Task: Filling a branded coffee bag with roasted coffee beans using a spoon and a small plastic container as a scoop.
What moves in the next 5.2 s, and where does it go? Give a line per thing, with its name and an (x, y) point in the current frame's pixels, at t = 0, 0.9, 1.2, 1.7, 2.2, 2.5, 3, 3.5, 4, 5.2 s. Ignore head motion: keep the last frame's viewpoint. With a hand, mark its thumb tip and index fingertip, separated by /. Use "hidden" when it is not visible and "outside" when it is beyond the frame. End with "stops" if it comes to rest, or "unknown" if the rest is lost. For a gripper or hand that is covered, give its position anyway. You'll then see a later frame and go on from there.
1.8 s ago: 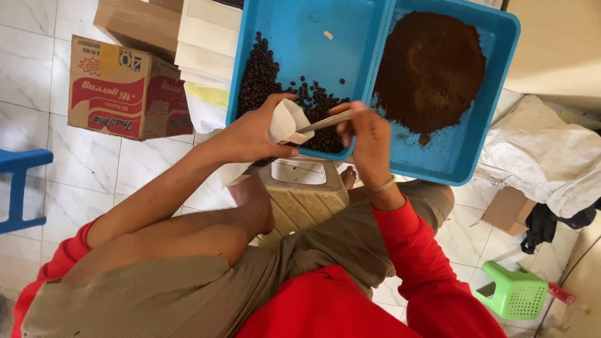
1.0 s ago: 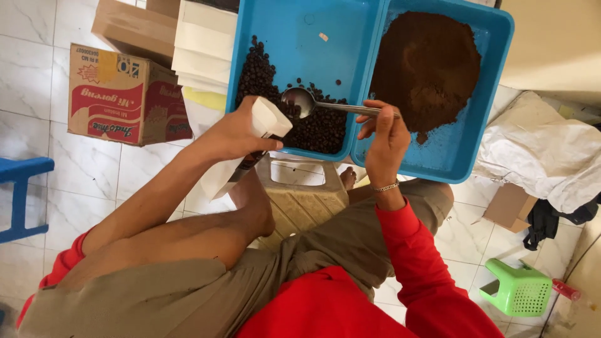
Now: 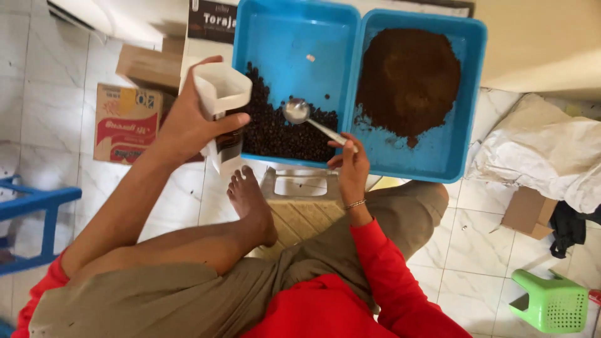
open white and brown Toraja coffee bag: (224, 115) (288, 102) (266, 92) (230, 98) (227, 98) (248, 98) (244, 85) (245, 72) (248, 77) (217, 68)
metal spoon: (317, 126) (307, 117) (307, 117) (307, 117) (307, 117) (307, 117) (307, 117) (307, 117) (305, 105) (269, 43)
left hand: (241, 123)/(220, 58) (310, 107)/(302, 25) (287, 98)/(278, 20) (248, 105)/(229, 25) (240, 107)/(218, 26) (263, 117)/(244, 32) (260, 93)/(231, 20) (264, 79)/(226, 6) (268, 80)/(228, 11) (230, 82)/(224, 2)
right hand: (350, 143)/(344, 134) (302, 197)/(304, 192) (299, 193)/(296, 185) (297, 183)/(294, 182) outside/(335, 335) (326, 324)/(326, 327) (315, 184)/(323, 183) (334, 137)/(347, 127) (325, 127)/(330, 113) (282, 78)/(277, 61)

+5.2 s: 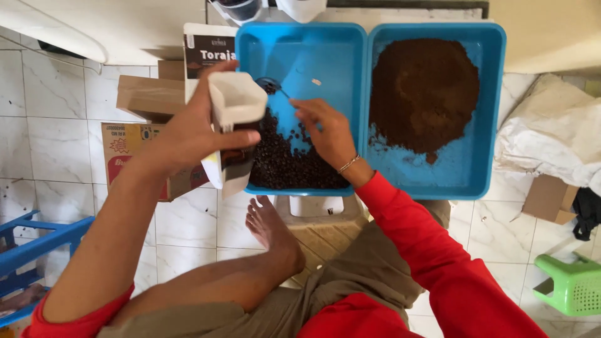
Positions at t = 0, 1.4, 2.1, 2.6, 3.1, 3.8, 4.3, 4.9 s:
open white and brown Toraja coffee bag: (237, 130) (190, 128) (283, 163) (281, 196) (223, 180) (210, 188) (188, 168) (209, 201)
metal spoon: (285, 96) (267, 123) (333, 153) (351, 154) (340, 166) (347, 189) (344, 188) (344, 183)
left hand: (252, 143)/(236, 61) (223, 144)/(146, 65) (304, 184)/(288, 111) (312, 221)/(281, 146) (254, 178)/(173, 136) (239, 169)/(137, 149) (204, 150)/(126, 112) (230, 204)/(160, 164)
right hand: (299, 117)/(292, 102) (291, 141)/(277, 134) (356, 168)/(343, 165) (371, 159)/(358, 147) (358, 167)/(348, 164) (363, 179)/(357, 175) (363, 178)/(355, 173) (369, 190)/(353, 177)

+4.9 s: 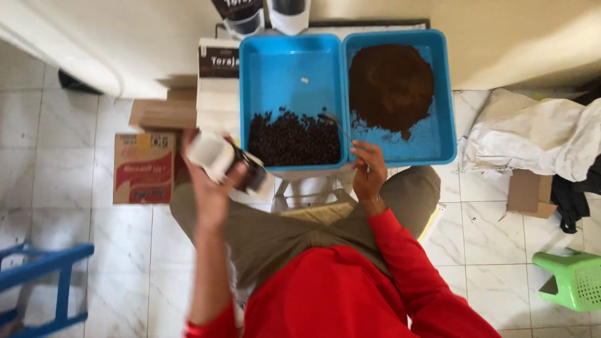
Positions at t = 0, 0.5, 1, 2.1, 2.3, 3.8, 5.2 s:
open white and brown Toraja coffee bag: (230, 164) (248, 177) (245, 160) (295, 153) (288, 148) (272, 150) (282, 162)
metal spoon: (344, 133) (330, 120) (342, 138) (342, 103) (349, 96) (343, 111) (336, 109)
left hand: (248, 166)/(192, 131) (274, 186)/(222, 148) (268, 160)/(215, 127) (319, 165)/(288, 115) (309, 163)/(280, 111) (292, 155)/(264, 109) (302, 156)/(288, 120)
right hand: (364, 157)/(350, 150) (336, 141)/(327, 133) (355, 155)/(341, 152) (357, 115)/(345, 113) (361, 111)/(350, 108) (359, 117)/(352, 115) (371, 104)/(359, 104)

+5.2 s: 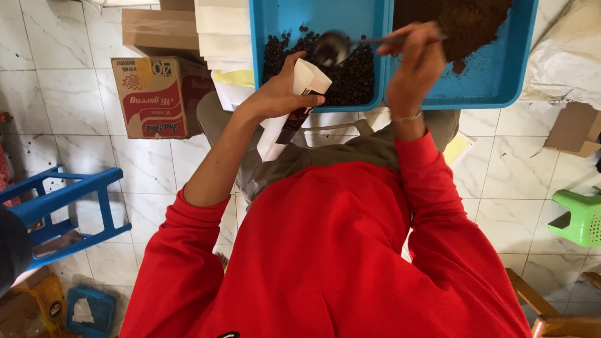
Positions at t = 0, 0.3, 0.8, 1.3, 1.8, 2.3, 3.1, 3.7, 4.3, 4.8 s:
open white and brown Toraja coffee bag: (295, 107) (297, 106) (298, 107) (297, 109) (296, 108) (295, 109) (298, 110) (297, 110) (290, 109) (272, 125)
metal spoon: (366, 42) (376, 38) (360, 52) (358, 53) (370, 42) (378, 38) (374, 66) (367, 76) (365, 82) (350, 84)
left hand: (318, 102)/(303, 52) (320, 99)/(302, 48) (319, 99)/(302, 52) (319, 100)/(301, 53) (318, 99)/(302, 53) (318, 100)/(301, 54) (320, 100)/(286, 53) (315, 100)/(263, 55) (321, 119)/(265, 66) (296, 131)/(288, 103)
right hand: (417, 35)/(399, 33) (420, 43)/(403, 34) (383, 38)/(376, 42) (393, 50)/(384, 50) (381, 39)/(376, 38) (415, 39)/(403, 33) (415, 70)/(395, 69) (404, 78)/(386, 79) (395, 80)/(388, 84) (378, 90)/(372, 93)

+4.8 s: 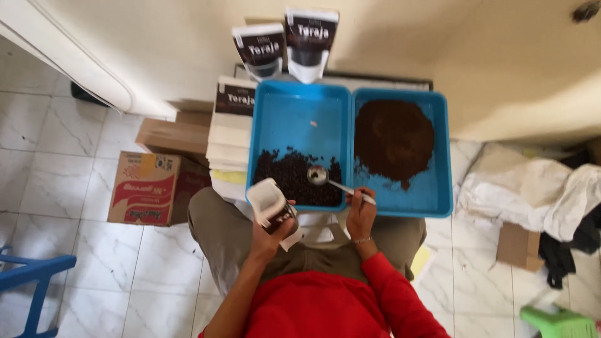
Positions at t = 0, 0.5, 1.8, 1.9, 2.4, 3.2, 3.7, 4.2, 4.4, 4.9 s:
open white and brown Toraja coffee bag: (275, 213) (270, 212) (292, 217) stops
metal spoon: (338, 185) (341, 177) (342, 168) (344, 169) (342, 175) (339, 184) (348, 165) (339, 175) (343, 167) (342, 176)
left hand: (295, 220)/(290, 196) (254, 222)/(269, 186) (291, 198)/(306, 205) (288, 194)/(309, 208) (280, 195)/(309, 213) (283, 186)/(307, 209) (283, 189)/(306, 200) (282, 190)/(307, 200) (282, 188)/(307, 200) (285, 186)/(308, 202)
right hand: (360, 192)/(355, 193) (357, 192)/(349, 186) (362, 183)/(354, 176) (365, 184)/(356, 176) (371, 184)/(359, 177) (373, 188)/(357, 186) (371, 183)/(358, 173) (371, 183)/(356, 176) (374, 184)/(360, 174) (377, 187)/(359, 181)

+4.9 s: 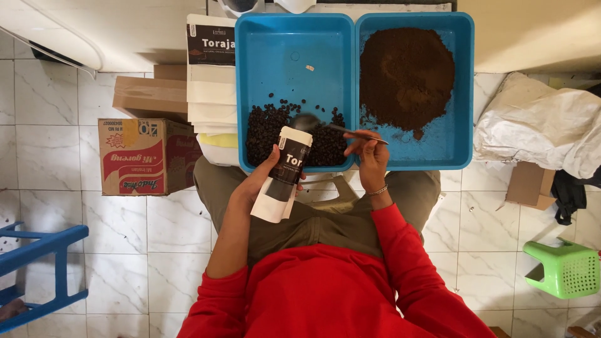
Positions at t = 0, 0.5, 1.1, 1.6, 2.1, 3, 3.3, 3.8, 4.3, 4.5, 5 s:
left hand: (273, 143)/(301, 159) (273, 142)/(302, 160) (276, 137)/(293, 154) (273, 135)/(303, 163) (276, 133)/(298, 164) stops
right hand: (377, 140)/(357, 133) (363, 139)/(346, 136) (372, 140)/(355, 132) (366, 138)/(351, 129) (373, 137)/(356, 130) (375, 140)/(360, 129) (367, 141)/(353, 130) (364, 139)/(347, 135) (373, 138)/(360, 126) (374, 141)/(357, 131) (365, 140)/(351, 130)

